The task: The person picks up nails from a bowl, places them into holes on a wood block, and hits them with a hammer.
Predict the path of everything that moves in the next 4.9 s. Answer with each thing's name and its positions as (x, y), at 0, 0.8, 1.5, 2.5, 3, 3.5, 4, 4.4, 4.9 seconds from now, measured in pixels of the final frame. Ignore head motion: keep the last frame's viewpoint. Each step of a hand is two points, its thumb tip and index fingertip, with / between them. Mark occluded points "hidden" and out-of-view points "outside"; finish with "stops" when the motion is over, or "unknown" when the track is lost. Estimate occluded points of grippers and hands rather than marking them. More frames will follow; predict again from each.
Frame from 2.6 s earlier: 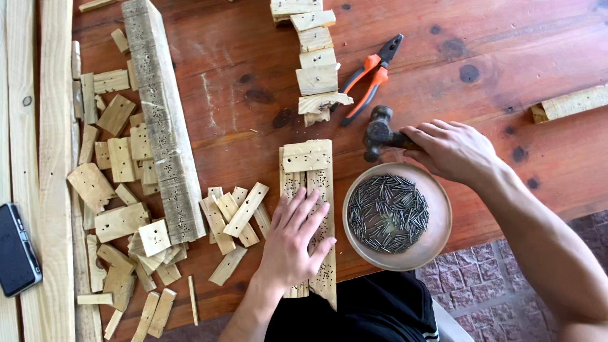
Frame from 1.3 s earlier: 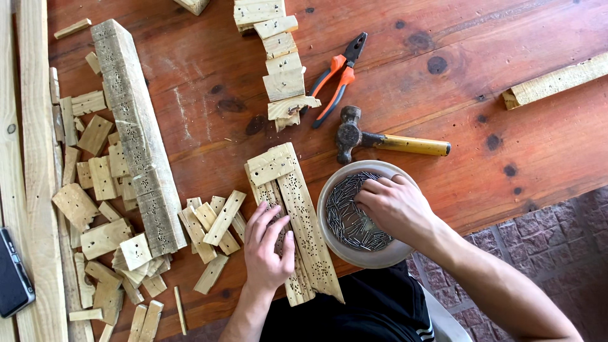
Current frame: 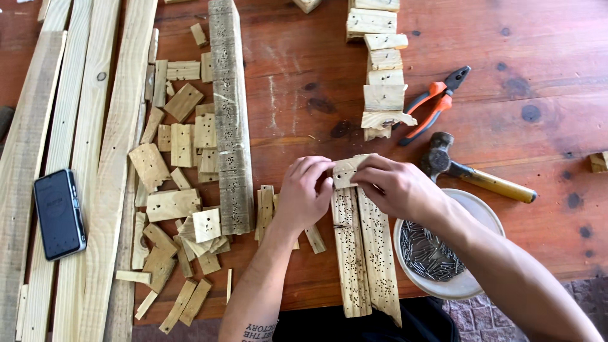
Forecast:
small steel nail: (351, 179) (332, 176) (339, 174) (339, 174) (335, 176) (343, 171) stops
left hand: (330, 180)/(335, 166) (332, 189)/(335, 170) (339, 186)/(338, 168) (342, 188)/(335, 161) (338, 193)/(337, 161) (337, 194)/(336, 162) (338, 193)/(336, 162) stops
right hand: (359, 182)/(355, 180) (338, 176)/(344, 178) (407, 176)/(406, 167) (449, 171)/(453, 155) (341, 181)/(341, 171) (346, 170)/(348, 167) (343, 173)/(348, 171) (343, 173)/(350, 170) (396, 176)/(399, 163)

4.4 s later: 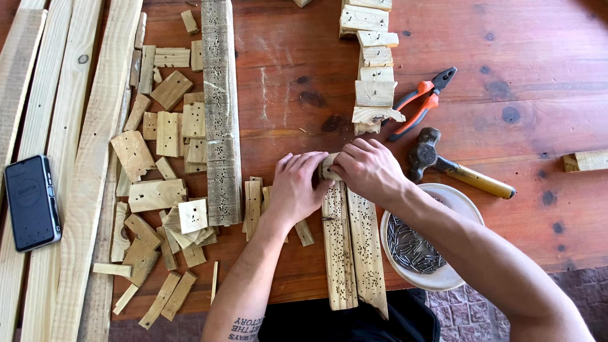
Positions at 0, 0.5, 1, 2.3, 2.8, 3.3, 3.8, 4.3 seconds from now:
ball-peen hammer with yellow handle: (454, 169) (454, 169) (455, 166) (385, 177) (399, 185) (421, 178) (421, 175) (404, 187)
left hand: (329, 186)/(327, 156) (333, 185)/(329, 154) (339, 195)/(346, 168) (348, 219)/(351, 183) (345, 217)/(354, 184) (343, 208)/(353, 184) (336, 181)/(330, 151) (336, 181)/(329, 150)
right hand: (334, 167)/(341, 164) (387, 171)/(390, 158) (440, 182)/(444, 158) (369, 183)/(378, 171) (378, 188)/(388, 185) (405, 183)/(416, 178) (408, 179)/(407, 192) (392, 191)/(392, 187)

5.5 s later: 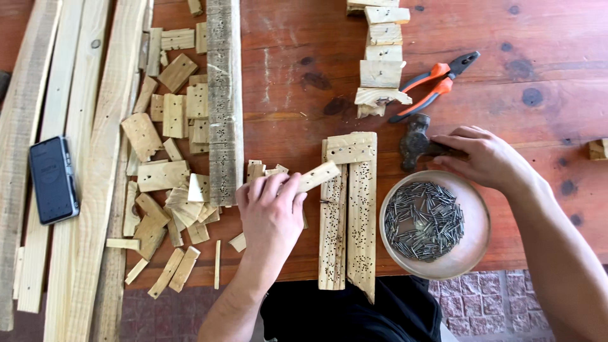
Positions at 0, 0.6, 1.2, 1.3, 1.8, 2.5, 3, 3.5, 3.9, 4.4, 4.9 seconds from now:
narrow wooden slat with holes: (312, 179) (354, 170) (353, 170) (353, 170) (352, 170) (352, 171) (353, 171) (351, 170) (348, 169) (347, 170) (351, 166)
small steel nail: hidden hidden hidden hidden hidden hidden hidden (409, 192) (372, 169) (366, 168) (368, 166)
left hand: (300, 193)/(298, 177) (351, 191)/(350, 184) (355, 196)/(356, 186) (354, 196)/(356, 186) (355, 196)/(356, 186) (354, 196)/(357, 186) (355, 197)/(357, 185) (355, 196)/(356, 182) (355, 197)/(357, 181) (351, 197)/(357, 181) (368, 177)/(367, 169)
right hand: (437, 162)/(430, 136) (435, 209)/(435, 193) (407, 222)/(406, 213) (405, 223)/(407, 215) (404, 216)/(411, 216) (409, 219)/(416, 219) (406, 219)/(414, 220) (422, 199)/(412, 191) (379, 173)/(373, 167) (374, 172)/(371, 170) (385, 170)/(375, 168)

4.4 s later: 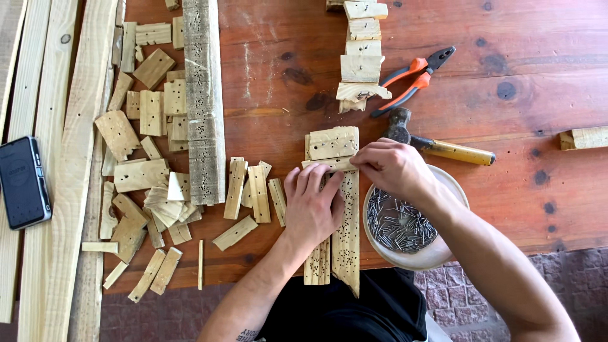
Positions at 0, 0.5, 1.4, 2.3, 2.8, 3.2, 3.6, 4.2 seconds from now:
ball-peen hammer with yellow handle: (431, 146) (431, 146) (435, 141) (411, 171) (404, 174) (403, 182) (406, 176) (390, 170)
left hand: (336, 192)/(342, 175) (352, 172)/(351, 163) (358, 167)/(354, 164) (355, 166)/(354, 168) (358, 180)/(349, 159) (354, 171)/(352, 158) (352, 173)/(345, 157) (346, 171)/(340, 144)
right hand: (358, 166)/(356, 165) (369, 164)/(360, 163) (419, 151)/(421, 131) (397, 174)/(401, 166) (388, 177)/(397, 164) (388, 185)/(396, 172) (390, 180)/(398, 164) (374, 172)/(379, 152)

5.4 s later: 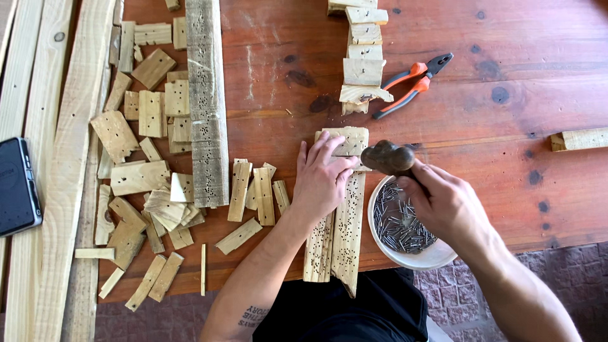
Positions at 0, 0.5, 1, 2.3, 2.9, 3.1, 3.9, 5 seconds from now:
ball-peen hammer with yellow handle: (414, 180) (418, 186) (429, 183) (439, 147) stops
left hand: (351, 170)/(356, 162) (351, 172)/(348, 153) (347, 172)/(347, 143) (349, 170)/(347, 148) (348, 166)/(343, 146) stops
right hand: (398, 181)/(399, 159) (401, 183)/(404, 175) (421, 185)/(422, 178) (423, 155)/(425, 136) (422, 206)/(422, 202) (417, 232)/(413, 225) (415, 245)/(416, 235) (415, 228)/(417, 229)

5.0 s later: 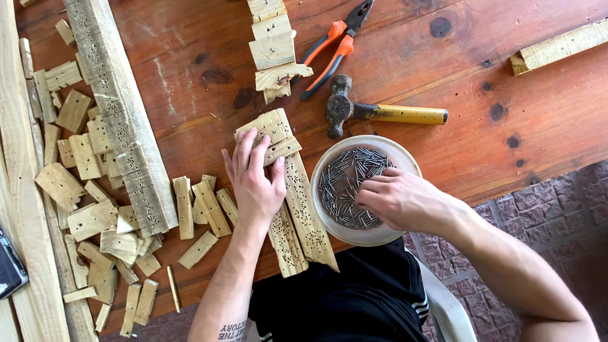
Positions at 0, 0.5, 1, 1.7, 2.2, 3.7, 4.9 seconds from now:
small steel nail: hidden hidden hidden hidden hidden (358, 165) (243, 166)
left hand: (282, 157)/(270, 138) (257, 162)/(250, 142) (249, 164)/(248, 147) (251, 159)/(251, 148) (253, 159)/(252, 149) (253, 159)/(252, 148) (246, 175)/(244, 164)
right hand: (363, 205)/(367, 205) (367, 192)/(362, 183) (325, 174)/(319, 169) (385, 165)/(380, 162) (385, 171)/(381, 170) (363, 171)/(363, 168) (252, 166)/(243, 165)

